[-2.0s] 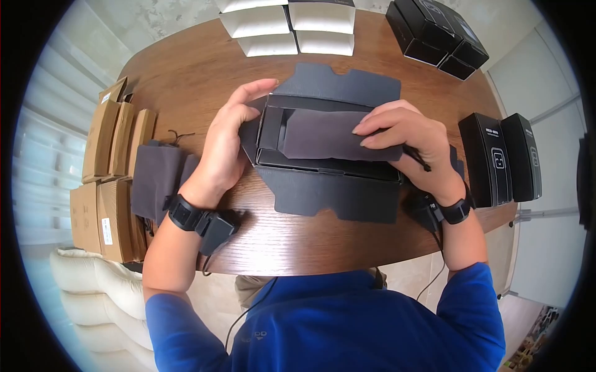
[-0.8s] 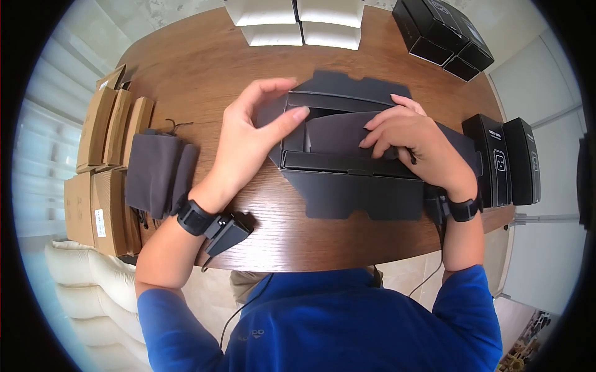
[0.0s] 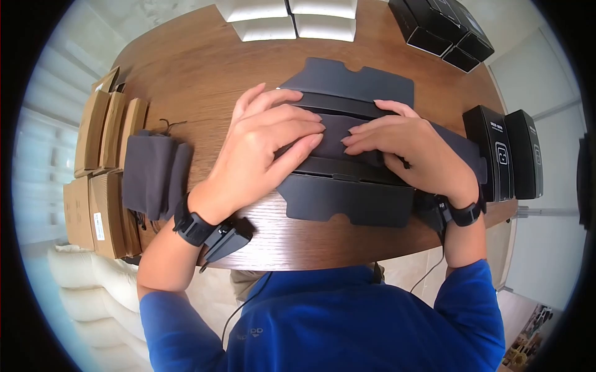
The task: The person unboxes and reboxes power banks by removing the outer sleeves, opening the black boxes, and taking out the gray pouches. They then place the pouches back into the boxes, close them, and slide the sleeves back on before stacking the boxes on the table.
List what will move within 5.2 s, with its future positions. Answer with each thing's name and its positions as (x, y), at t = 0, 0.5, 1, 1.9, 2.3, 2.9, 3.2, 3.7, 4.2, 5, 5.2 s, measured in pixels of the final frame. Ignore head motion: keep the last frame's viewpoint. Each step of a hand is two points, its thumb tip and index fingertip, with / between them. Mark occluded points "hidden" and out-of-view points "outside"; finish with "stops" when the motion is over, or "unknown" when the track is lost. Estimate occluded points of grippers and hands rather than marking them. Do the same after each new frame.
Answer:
gray drawstring pouch: (337, 136) (340, 137) (337, 137) (305, 100) (305, 98) (294, 110) (299, 108) hidden hidden hidden hidden
black box with robot drawing: (346, 149) (348, 152) (345, 141) (310, 105) (311, 102) (306, 119) (318, 115) (331, 117) (320, 112) (320, 141) (326, 135)
left hand: (306, 138)/(314, 129) (313, 153)/(319, 133) (290, 108)/(296, 70) (238, 75)/(242, 71) (239, 74)/(246, 61) (237, 85)/(256, 73) (257, 95)/(277, 81) (301, 138)/(309, 97) (272, 107)/(276, 77) (271, 91)/(311, 103) (261, 80)/(307, 95)
right hand: (389, 148)/(360, 147) (365, 159)/(365, 132) (366, 135)/(366, 123) (407, 89)/(397, 80) (400, 102)/(390, 78) (383, 140)/(370, 102) (371, 129)/(373, 83) (379, 101)/(385, 81) (402, 128)/(395, 154) (384, 151)/(367, 112) (370, 168)/(334, 151)

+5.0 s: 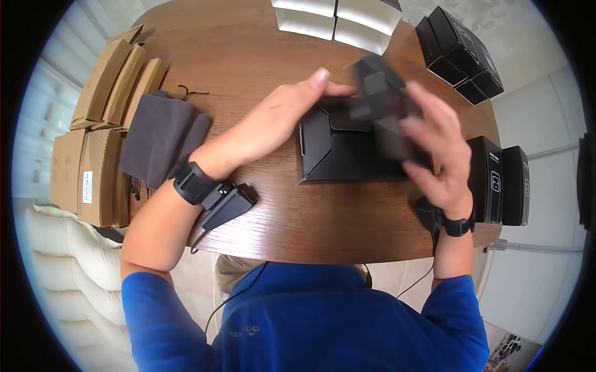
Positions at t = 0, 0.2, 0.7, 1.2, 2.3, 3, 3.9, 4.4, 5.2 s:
black box with robot drawing: (359, 138) (363, 134) (361, 136) (365, 136) (378, 141) (384, 142) (389, 139) (393, 138) (391, 134)
left hand: (329, 80)/(350, 102) (320, 67)/(347, 93) (332, 97)/(343, 86) (337, 105)/(343, 98) (342, 121)/(352, 105) (343, 132)/(352, 115) (343, 144)/(345, 130) (343, 127)/(352, 114) (354, 125)/(346, 107)
right hand: (411, 158)/(410, 120) (392, 172)/(370, 149) (394, 169)/(374, 154) (398, 166)/(376, 154) (384, 183)/(349, 165) (388, 184)/(370, 175) (393, 181)/(373, 173) (390, 173)/(373, 140) (417, 120)/(412, 113)

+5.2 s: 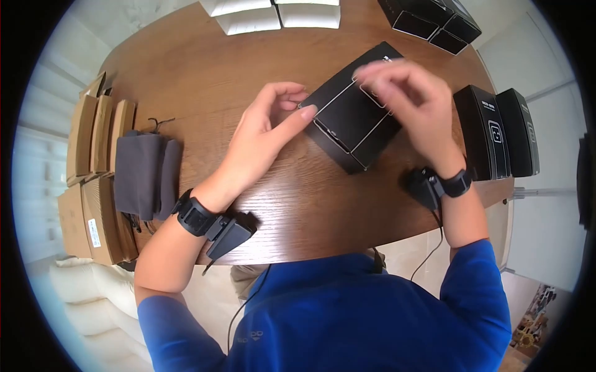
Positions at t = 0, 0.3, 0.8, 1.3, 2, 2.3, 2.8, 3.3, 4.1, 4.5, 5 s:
black box with robot drawing: (356, 109) (367, 105) (367, 100) (359, 59) (368, 51) (345, 122) (354, 124) (343, 126) (360, 116) (363, 90) (361, 107)
printed 130W box sleeve: hidden outside outside outside outside outside outside (191, 85) (216, 93) (213, 77) (204, 72)
left hand: (310, 111)/(303, 93) (265, 81)/(279, 107) (312, 123)/(324, 154) (296, 103)/(281, 78) (261, 64)/outside outside outside (209, 110)/(200, 88) (155, 72)/(163, 74) (146, 67)/(154, 80) (141, 72)/(148, 81)
right hand: (377, 86)/(370, 80) (418, 45)/(412, 42) (399, 56)/(381, 56) (418, 46)/(406, 25) (405, 80)/(392, 31) (385, 77)/(360, 84) (394, 70)/(363, 90) (393, 66)/(364, 82) (404, 56)/(384, 69) (412, 50)/(391, 58) (407, 55)/(385, 60)

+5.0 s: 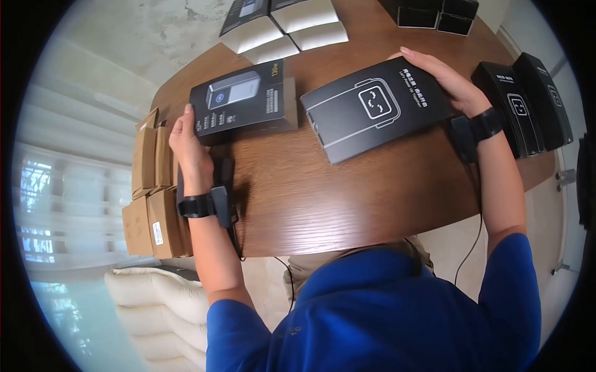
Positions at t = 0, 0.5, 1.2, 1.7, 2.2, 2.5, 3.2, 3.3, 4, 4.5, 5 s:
black box with robot drawing: (375, 108) (383, 161) (281, 78) (355, 71) (359, 72) (359, 72) (357, 75) (358, 75) (360, 69) (359, 65) (352, 81)
printed 130W box sleeve: (242, 100) (273, 100) (273, 100) (273, 100) (256, 109) (240, 96) (238, 92) (238, 93) (241, 88) (241, 84) (250, 94)
left hand: (189, 106)/(197, 113) (323, 150)/(302, 100) (270, 113)/(277, 81) (189, 96)/(173, 81) (213, 100)/(217, 103) (194, 103)/(199, 108) (182, 100)/(190, 103) (181, 100)/(188, 103) (182, 100)/(191, 101) (184, 100)/(195, 101) (193, 101)/(201, 99)
right hand: (403, 50)/(390, 59) (390, 80)/(368, 70) (380, 132)/(348, 83) (410, 32)/(383, 40) (402, 37)/(385, 45) (402, 36)/(387, 45) (399, 37)/(382, 50) (399, 37)/(383, 49) (402, 36)/(389, 46) (400, 36)/(387, 44) (392, 44)/(378, 52)

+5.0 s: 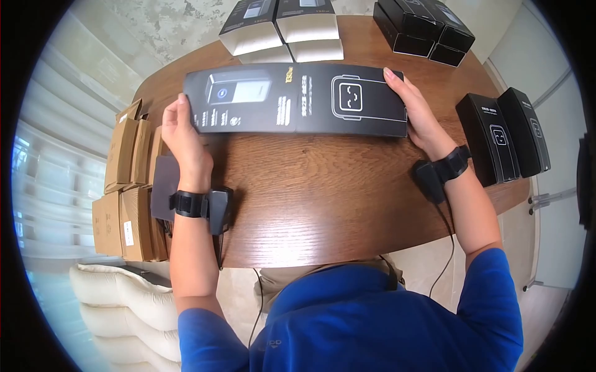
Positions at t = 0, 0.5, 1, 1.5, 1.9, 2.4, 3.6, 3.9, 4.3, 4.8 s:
black box with robot drawing: (345, 100) (378, 114) hidden hidden hidden hidden hidden hidden hidden hidden
printed 130W box sleeve: (242, 100) (306, 104) (320, 108) (324, 104) (325, 112) (331, 122) (449, 1) stops
left hand: (183, 97)/(191, 97) (258, 97)/(247, 78) (290, 116)/(250, 76) (286, 109)/(252, 76) (287, 118)/(266, 85) (268, 103)/(270, 98) (303, 139)/(307, 140) (306, 142)/(309, 143) (306, 143)/(309, 144) (309, 147)/(312, 145)
right hand: (390, 70)/(374, 75) (388, 73)/(365, 70) (367, 95)/(366, 70) (361, 102)/(372, 62) (359, 121)/(368, 56) (377, 96)/(370, 97) outside/(469, 6) (472, 8)/(475, 21) (471, 8)/(472, 21) (484, 13)/(500, 16)

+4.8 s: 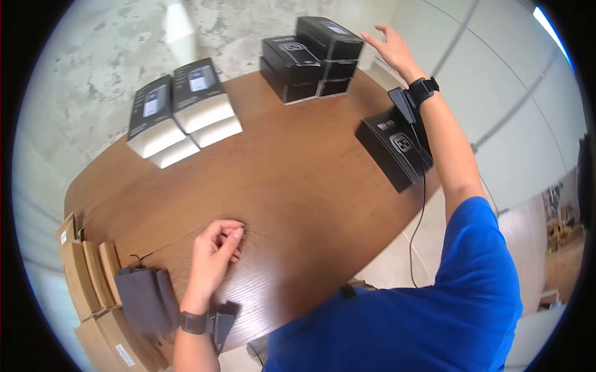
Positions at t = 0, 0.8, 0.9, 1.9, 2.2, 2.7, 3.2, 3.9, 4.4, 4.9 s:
black box with robot drawing: (429, 126) (427, 129) (426, 126) (237, 229) (226, 244) (223, 230) (224, 226) (225, 218) (219, 224) (230, 232)
left hand: (240, 231)/(241, 227) (236, 227)/(240, 228) (236, 227)/(241, 227) (183, 209)/(195, 201) (171, 209)/(192, 209) (160, 208)/(198, 212) (197, 218)/(191, 204) (164, 210)/(177, 210) (180, 217)/(164, 200) (199, 222)/(193, 217)
right hand: (365, 36)/(382, 29) (427, 139)/(435, 110) (426, 141)/(437, 107) (292, 286)/(267, 249) (259, 272)/(210, 234) (252, 246)/(207, 208) (259, 188)/(248, 121) (290, 163)/(290, 191) (284, 184)/(269, 166) (291, 206)/(272, 200)

